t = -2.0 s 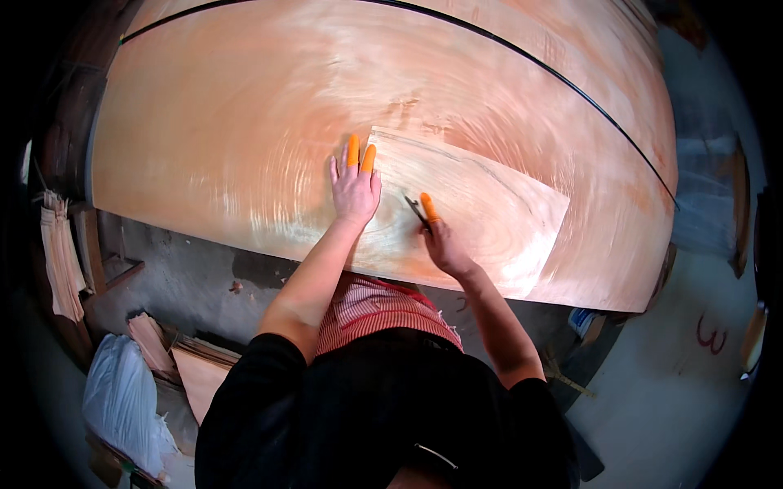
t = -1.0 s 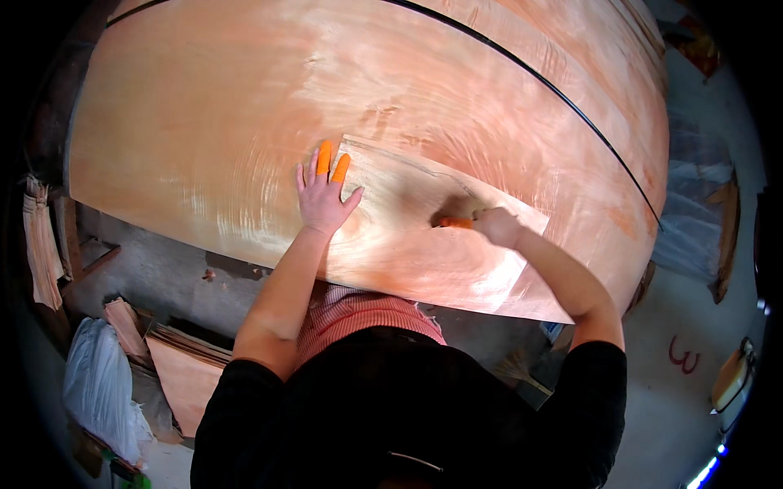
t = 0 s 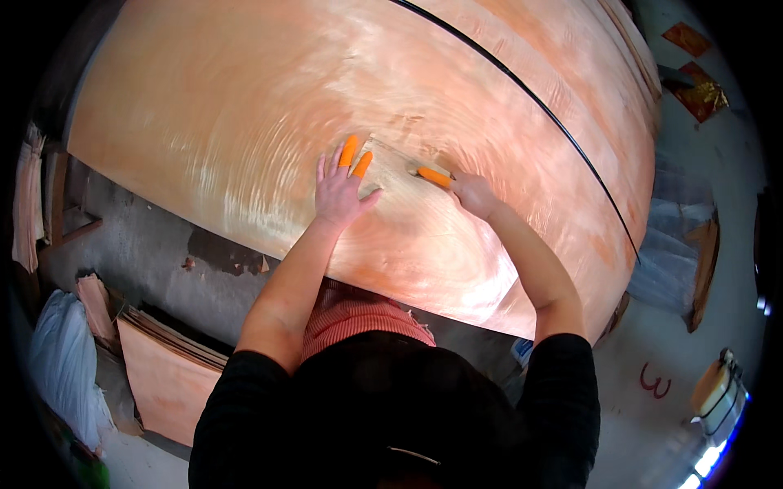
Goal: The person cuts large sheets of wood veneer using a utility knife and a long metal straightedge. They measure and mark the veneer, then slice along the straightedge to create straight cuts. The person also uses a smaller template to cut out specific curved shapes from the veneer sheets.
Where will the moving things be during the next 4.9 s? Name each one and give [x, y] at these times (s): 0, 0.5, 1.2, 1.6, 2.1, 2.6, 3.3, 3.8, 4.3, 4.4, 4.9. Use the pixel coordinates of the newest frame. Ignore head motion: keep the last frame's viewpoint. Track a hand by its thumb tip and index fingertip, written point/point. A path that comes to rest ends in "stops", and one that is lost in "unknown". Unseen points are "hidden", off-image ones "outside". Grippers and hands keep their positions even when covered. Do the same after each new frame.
dark utility knife: [431, 176] [449, 212] [438, 255] [496, 224] [470, 315] [457, 369] [402, 346] [466, 345] [656, 400] [671, 395] [669, 404]
small rectangular veneer sheet: [428, 235] [428, 235] [428, 235] [428, 235] [434, 266] [426, 302] [418, 35] [381, 31] [386, 37] stops
white perforated tape strip: hidden hidden hidden hidden hidden hidden hidden hidden [704, 400] [704, 400] [692, 411]
left hand: [377, 190]/[367, 156] [401, 203]/[414, 182] [400, 203]/[415, 182] [400, 205]/[414, 189] [397, 207]/[410, 194] [378, 261]/[393, 241] [311, 28]/[323, 1] [311, 168]/[317, 152] [338, 225]/[341, 214] [338, 243]/[339, 232] [329, 282]/[330, 269]
right hand: [456, 190]/[450, 187] [460, 230]/[458, 224] [436, 275]/[440, 264] [491, 231]/[500, 229] [474, 318]/[482, 304] [468, 359]/[479, 351] [404, 347]/[414, 341] [461, 336]/[472, 324] [676, 401]/[678, 389] [689, 396]/[692, 382] [687, 401]/[686, 395]

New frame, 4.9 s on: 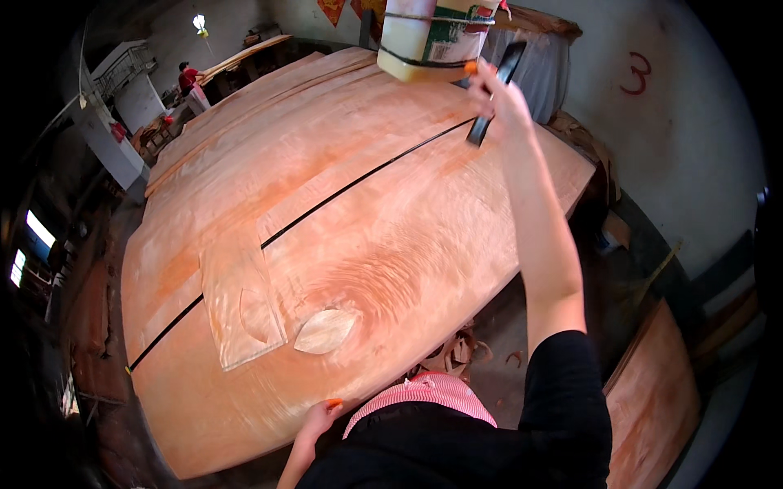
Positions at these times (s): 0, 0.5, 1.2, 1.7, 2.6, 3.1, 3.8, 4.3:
dark utility knife: [494, 95] [391, 328] [417, 322] [416, 333] [368, 339] [357, 345] stops
white perforated tape strip: [481, 51] [430, 209] [408, 227] [360, 220] [341, 342] [332, 344] stops
left hand: [341, 407]/[339, 402] [392, 308]/[383, 288] [394, 312]/[401, 309] [335, 290]/[344, 281] [325, 336]/[328, 330] [319, 339]/[320, 333] [322, 340]/[322, 334] [324, 342]/[325, 340]
right hand: [482, 65]/[473, 72] [375, 331]/[381, 337] [394, 328]/[390, 327] [397, 332]/[391, 334] [358, 348]/[359, 347] [350, 353]/[350, 355] [350, 355]/[354, 358] [351, 358]/[356, 361]

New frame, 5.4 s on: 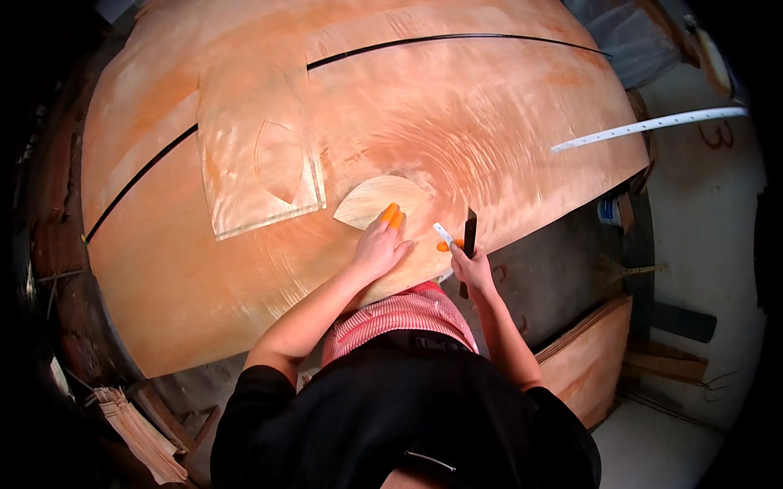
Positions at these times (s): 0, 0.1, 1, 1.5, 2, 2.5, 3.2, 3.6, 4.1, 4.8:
dark utility knife: [469, 244] [467, 232] [443, 212] [433, 197] [386, 176] [400, 187] [420, 226] [421, 227] [409, 208] [353, 202]
white perforated tape strip: [443, 233] [444, 223] [435, 209] [416, 194] [371, 181] [385, 190] [409, 228] [418, 233] [393, 217] [337, 215]
left hand: [408, 243]/[400, 212] [418, 237]/[410, 204] [431, 238]/[426, 205] [392, 228]/[379, 197] [375, 218]/[368, 198] [368, 205]/[366, 189] [408, 257]/[404, 226] [410, 265]/[407, 233] [384, 251]/[373, 220] [354, 246]/[338, 225]
right hand: [452, 244]/[452, 254] [453, 233]/[454, 243] [437, 219]/[442, 227] [421, 199]/[420, 205] [377, 186]/[382, 194] [388, 194]/[390, 204] [413, 237]/[413, 242] [423, 235]/[430, 241] [403, 220]/[402, 225] [345, 216]/[353, 222]

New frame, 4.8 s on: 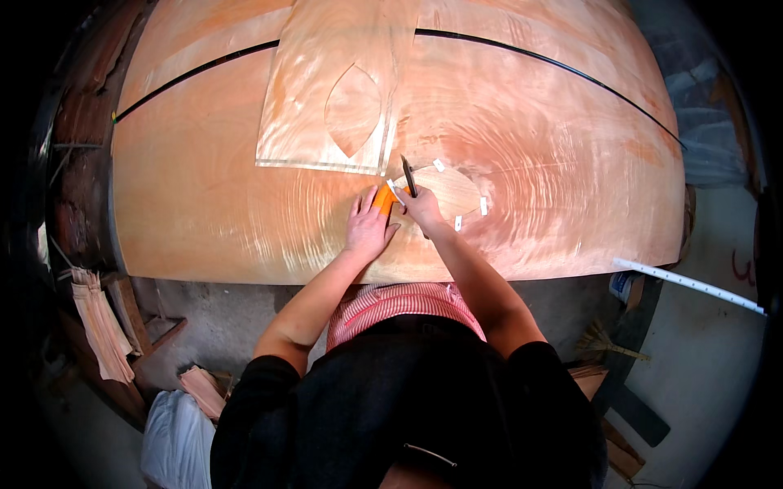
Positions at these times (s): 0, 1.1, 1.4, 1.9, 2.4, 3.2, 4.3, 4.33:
dark utility knife: [410, 181] [455, 246] [437, 268] [407, 305] [346, 353] [175, 360] [99, 320] [98, 320]
small rectangular veneer sheet: [339, 79] [337, 79] [348, 77] [314, 127] [233, 333] [153, 376] [115, 337] [115, 338]
left hand: [396, 224]/[387, 198] [342, 168]/[313, 139] [327, 159]/[318, 149] [254, 222]/[254, 218] [201, 377]/[197, 371] [149, 415]/[146, 413] [153, 409]/[157, 410] [156, 412]/[161, 412]
right hand: [397, 191]/[401, 199] [452, 249]/[452, 250] [432, 270]/[430, 263] [406, 312]/[409, 304] [346, 359]/[346, 352] [160, 350]/[167, 355] [101, 324]/[102, 322] [100, 324]/[101, 322]

